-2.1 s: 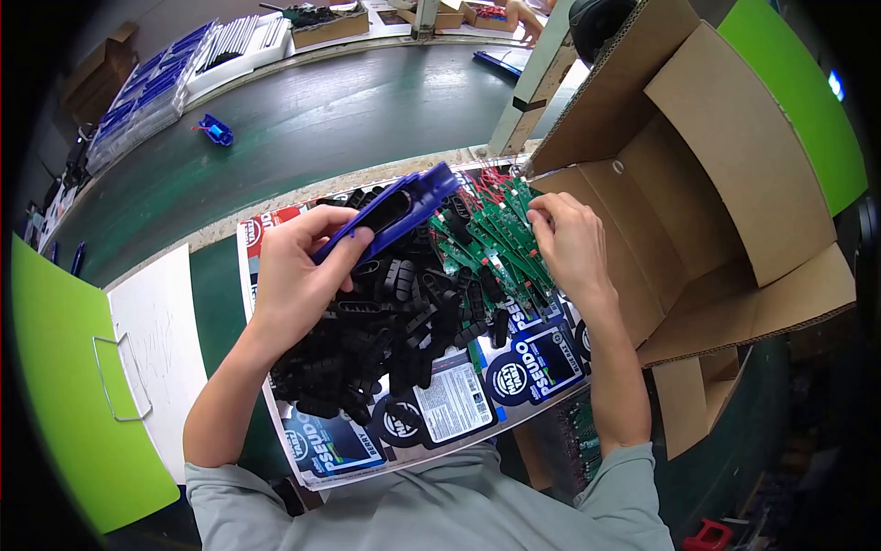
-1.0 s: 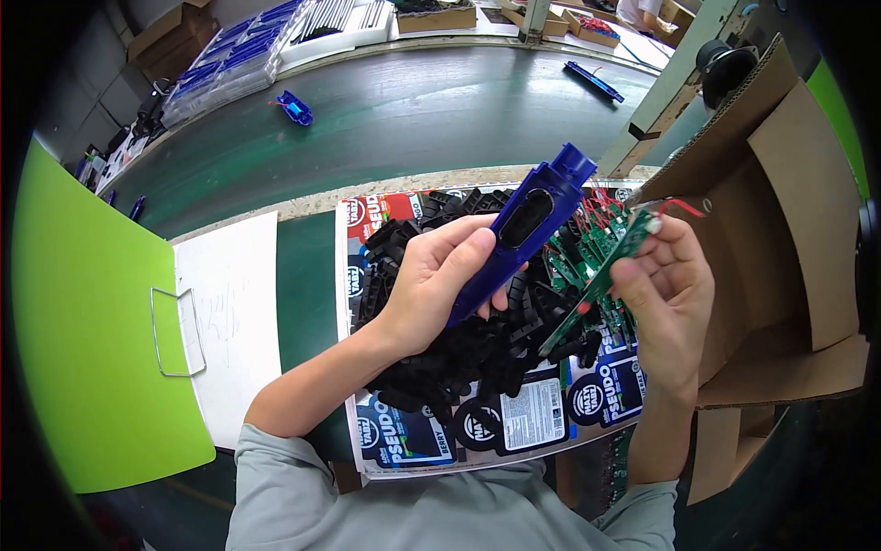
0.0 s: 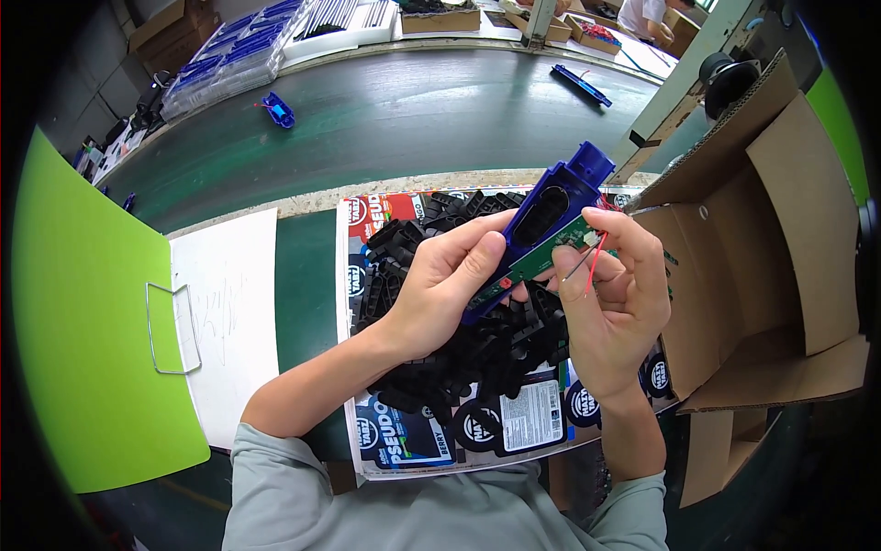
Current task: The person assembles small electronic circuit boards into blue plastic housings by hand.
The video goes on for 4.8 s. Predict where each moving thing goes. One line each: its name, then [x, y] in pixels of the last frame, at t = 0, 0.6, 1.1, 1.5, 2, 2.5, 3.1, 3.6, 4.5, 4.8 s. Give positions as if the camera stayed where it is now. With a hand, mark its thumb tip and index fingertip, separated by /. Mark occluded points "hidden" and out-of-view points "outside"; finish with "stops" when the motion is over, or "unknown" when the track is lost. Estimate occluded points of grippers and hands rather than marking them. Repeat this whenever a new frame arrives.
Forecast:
blue plastic housing: [538, 229] [542, 230] [555, 237] [525, 203] [395, 126] [372, 133] [285, 146] stops
green circuit board with wires: [537, 260] [525, 254] [531, 234] [501, 202] [389, 129] [369, 135] [316, 149] stops
left hand: [496, 232]/[531, 211] [502, 237]/[532, 211] [509, 269]/[526, 222] [484, 230]/[499, 186] [375, 138]/[380, 123] [357, 141]/[352, 132] [359, 171]/[359, 155] [420, 261]/[421, 220] [420, 265]/[422, 224] [430, 271]/[435, 229]
right hand: [559, 257]/[579, 211] [540, 249]/[562, 203] [539, 236]/[594, 185] [560, 232]/[587, 188] [502, 305]/[514, 272] [521, 301]/[523, 277] [518, 298]/[524, 276] [526, 288]/[535, 264] [529, 296]/[539, 278] [532, 302]/[540, 281]

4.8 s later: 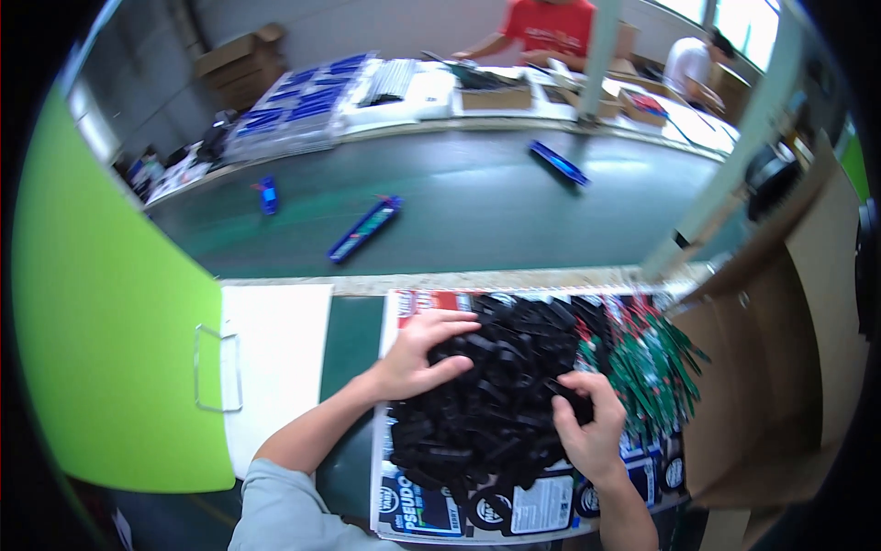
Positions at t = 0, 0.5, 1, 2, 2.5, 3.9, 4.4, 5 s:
right hand: [560, 402]/[569, 385] [572, 399]/[573, 382] [576, 399]/[575, 385] [555, 404]/[559, 387] stops

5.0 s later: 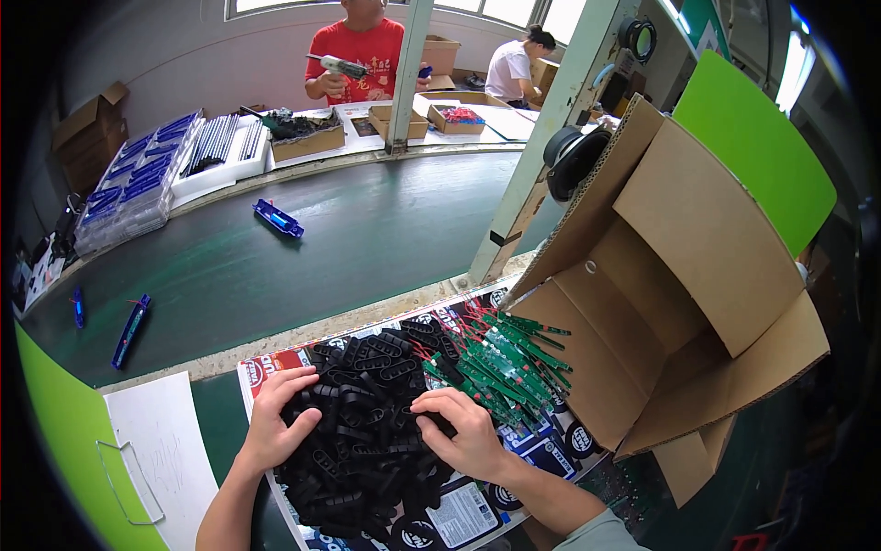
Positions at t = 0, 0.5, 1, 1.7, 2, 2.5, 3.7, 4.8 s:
right hand: [422, 421]/[417, 408] [423, 421]/[419, 409] [424, 422]/[420, 411] [429, 416]/[431, 407] [478, 392]/[478, 385] [499, 468]/[501, 439] [485, 465]/[480, 451] [485, 469]/[502, 468]

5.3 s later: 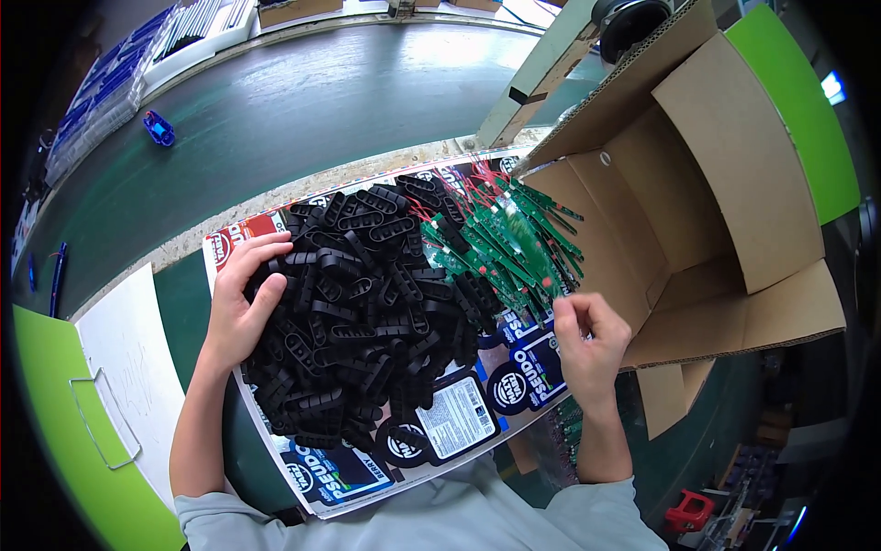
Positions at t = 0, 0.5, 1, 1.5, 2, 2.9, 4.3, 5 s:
black oval plastic insert: hidden [473, 292] [474, 297] [468, 297] [433, 284] hidden hidden hidden
right hand: [551, 304]/[554, 306] [465, 317]/[483, 276] [482, 313]/[476, 279] [476, 312]/[472, 280] [434, 303]/[440, 263] [426, 293]/[439, 276] [437, 267]/[444, 255] [426, 291]/[430, 276]

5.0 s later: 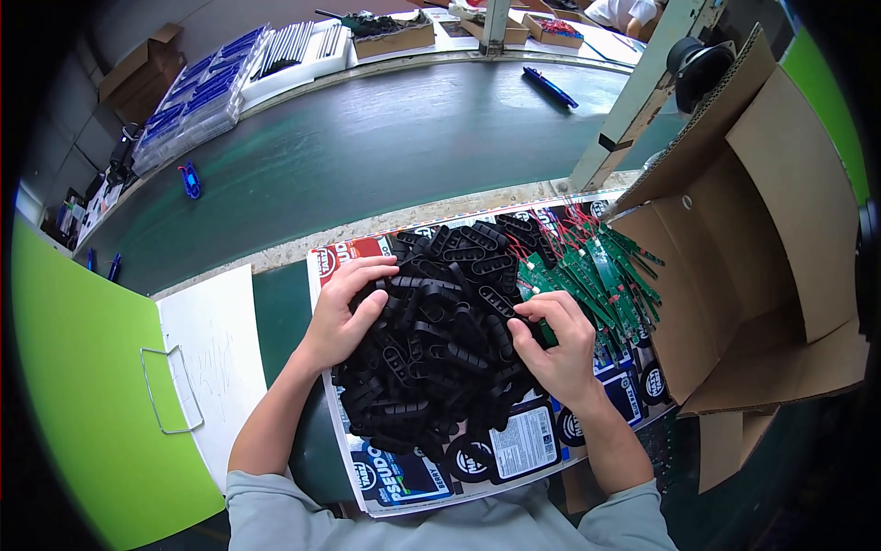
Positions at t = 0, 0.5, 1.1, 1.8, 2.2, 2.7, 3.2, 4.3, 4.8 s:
right hand: [515, 323]/[520, 310] [514, 321]/[520, 309] [513, 320]/[522, 306] [475, 461]/[468, 439] [497, 341]/[506, 311] [439, 450]/[443, 431] [486, 377]/[485, 340] [498, 340]/[508, 320] [504, 340]/[511, 321]

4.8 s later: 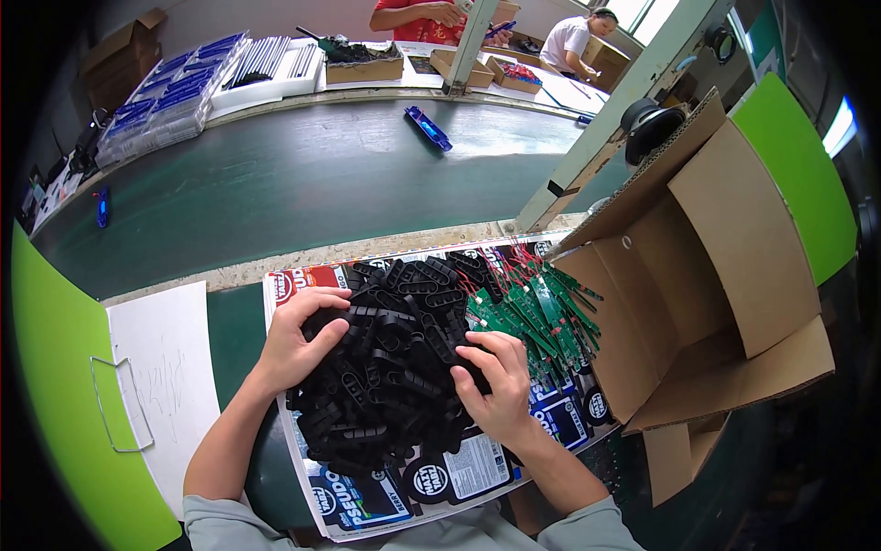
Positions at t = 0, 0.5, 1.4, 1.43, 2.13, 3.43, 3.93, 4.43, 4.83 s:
left hand: [345, 327]/[345, 307] [334, 324]/[342, 312] [333, 326]/[341, 314] [327, 324]/[338, 316] [325, 330]/[335, 318] [327, 323]/[335, 314] [331, 326]/[336, 317] [326, 327]/[328, 320] [322, 327]/[329, 320]
right hand: [455, 368]/[462, 350] [455, 373]/[461, 354] [452, 376]/[460, 356] [451, 377]/[458, 356] [449, 378]/[459, 358] [470, 367]/[475, 350] [475, 369]/[472, 345] [476, 365]/[480, 342] [482, 369]/[489, 344]

